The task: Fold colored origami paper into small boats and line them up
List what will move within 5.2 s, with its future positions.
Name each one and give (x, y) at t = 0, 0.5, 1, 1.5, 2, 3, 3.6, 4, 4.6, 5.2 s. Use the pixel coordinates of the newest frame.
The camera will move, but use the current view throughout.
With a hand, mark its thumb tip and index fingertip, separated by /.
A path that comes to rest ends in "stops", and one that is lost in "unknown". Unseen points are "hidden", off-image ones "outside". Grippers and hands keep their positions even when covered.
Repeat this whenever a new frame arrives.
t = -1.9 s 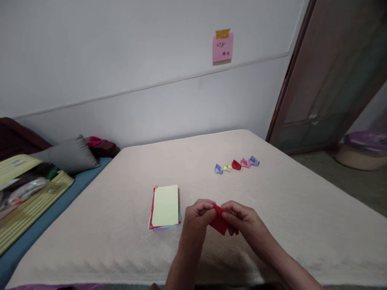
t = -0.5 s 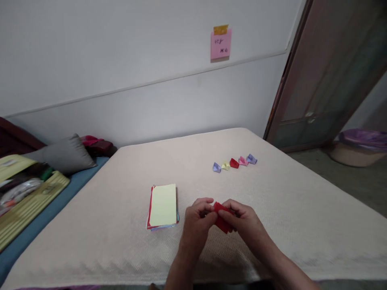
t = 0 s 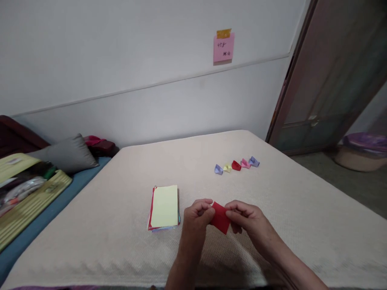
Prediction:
red origami paper: (220, 218) (222, 216) (223, 212) (221, 215) (221, 216) (218, 215) (221, 211) (221, 208) (221, 209) (222, 202)
left hand: (213, 208)/(216, 214) (217, 212)/(215, 208) (214, 207)/(218, 204) (215, 212)/(213, 211) (217, 214)/(218, 212) (213, 210)/(214, 207) (216, 214)/(219, 218) (218, 216)/(216, 211) (213, 207)/(201, 192) (218, 212)/(208, 195)
right hand: (225, 210)/(224, 215) (227, 210)/(226, 211) (230, 205)/(229, 209) (228, 208)/(227, 210) (224, 213)/(221, 212) (226, 211)/(224, 208) (232, 213)/(228, 215) (230, 214)/(231, 218) (227, 207)/(233, 207) (232, 203)/(239, 201)

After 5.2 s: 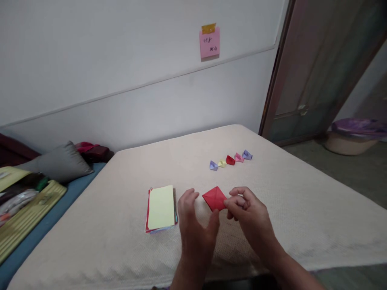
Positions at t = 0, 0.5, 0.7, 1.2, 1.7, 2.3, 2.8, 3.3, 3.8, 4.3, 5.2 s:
red origami paper: (215, 199) (204, 197) (201, 196) (213, 201) (214, 210) (215, 213) (212, 208) (214, 207) (214, 210) (213, 208) (213, 206)
left hand: (210, 209)/(200, 193) (202, 203)/(200, 205) (203, 203)/(200, 205) (215, 207)/(216, 205) (211, 208)/(212, 209) (211, 208)/(213, 208) (208, 208)/(208, 199) (212, 209)/(216, 209) (214, 211)/(213, 211) (215, 211)/(213, 204) (213, 209)/(214, 216)
right hand: (224, 199)/(231, 196) (232, 194)/(230, 196) (222, 197)/(218, 195) (220, 202)/(218, 201) (218, 206)/(216, 206) (219, 208)/(215, 210) (224, 206)/(220, 212) (223, 207)/(221, 197) (221, 209)/(219, 214) (221, 207)/(221, 213) (220, 205)/(221, 211)

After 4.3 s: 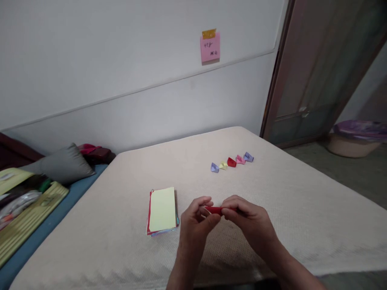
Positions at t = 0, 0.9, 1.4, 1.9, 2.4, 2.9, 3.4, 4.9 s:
red origami paper: (215, 210) (214, 208) (217, 206) (213, 205) (217, 205) (222, 203) (221, 213) (217, 212)
left hand: (217, 213)/(215, 206) (215, 211)/(216, 218) (214, 211)/(216, 217) (211, 208)/(213, 216) (214, 209)/(216, 215) (218, 209)/(217, 206) (214, 208)/(220, 212) (210, 210)/(206, 207)
right hand: (223, 209)/(223, 215) (222, 207)/(223, 213) (224, 209)/(220, 206) (226, 213)/(218, 207) (222, 207)/(221, 214) (224, 206)/(222, 210) (224, 209)/(223, 215) (221, 206)/(223, 205)

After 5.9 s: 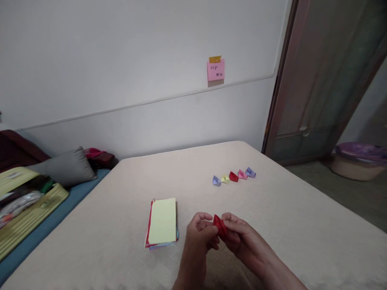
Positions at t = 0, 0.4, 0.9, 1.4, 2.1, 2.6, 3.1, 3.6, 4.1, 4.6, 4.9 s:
left hand: (217, 228)/(211, 220) (214, 233)/(211, 221) (216, 226)/(213, 219) (219, 230)/(218, 231) (216, 229)/(216, 232) (217, 228)/(218, 232) (219, 231)/(220, 234) (220, 231)/(228, 229) (217, 224)/(220, 225) stops
right hand: (223, 221)/(227, 223) (222, 222)/(225, 223) (224, 220)/(226, 220) (224, 219)/(226, 220) (218, 228)/(218, 220) (225, 218)/(219, 222) (223, 221)/(223, 218) (225, 223)/(223, 220) (224, 226)/(221, 214) stops

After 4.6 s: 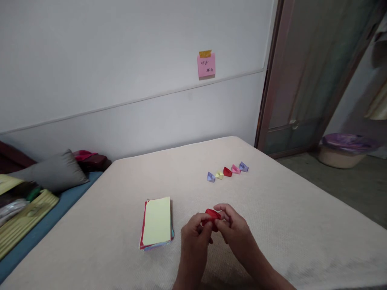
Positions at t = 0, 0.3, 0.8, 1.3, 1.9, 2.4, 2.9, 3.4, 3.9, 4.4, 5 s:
left hand: (211, 222)/(216, 221) (212, 222)/(215, 223) (208, 219)/(209, 221) (210, 221)/(211, 225) (209, 221)/(211, 224) (207, 218)/(208, 222) (209, 222)/(210, 225) (209, 221)/(211, 224) (209, 223)/(207, 223) (208, 221)/(206, 221) (212, 223)/(211, 222)

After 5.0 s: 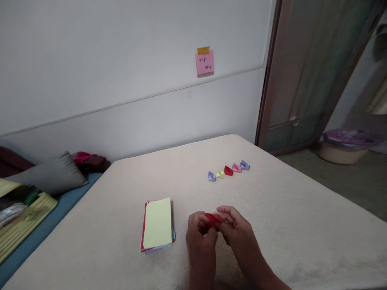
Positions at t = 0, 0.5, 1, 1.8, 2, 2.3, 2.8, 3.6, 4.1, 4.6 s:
left hand: (213, 225)/(212, 224) (210, 225)/(208, 227) (208, 227)/(211, 226) (210, 228)/(213, 227) (212, 228)/(215, 228) (210, 230)/(215, 227) (217, 224)/(219, 220) (214, 224)/(219, 226) (215, 225)/(220, 228) (215, 224)/(216, 218)
right hand: (215, 218)/(218, 211) (212, 222)/(214, 213) (213, 219)/(216, 212) (216, 219)/(217, 212) (215, 219)/(217, 212) (219, 220)/(216, 210) (220, 217)/(215, 221) (221, 219)/(215, 221) (221, 223)/(216, 230) (223, 221)/(215, 222)

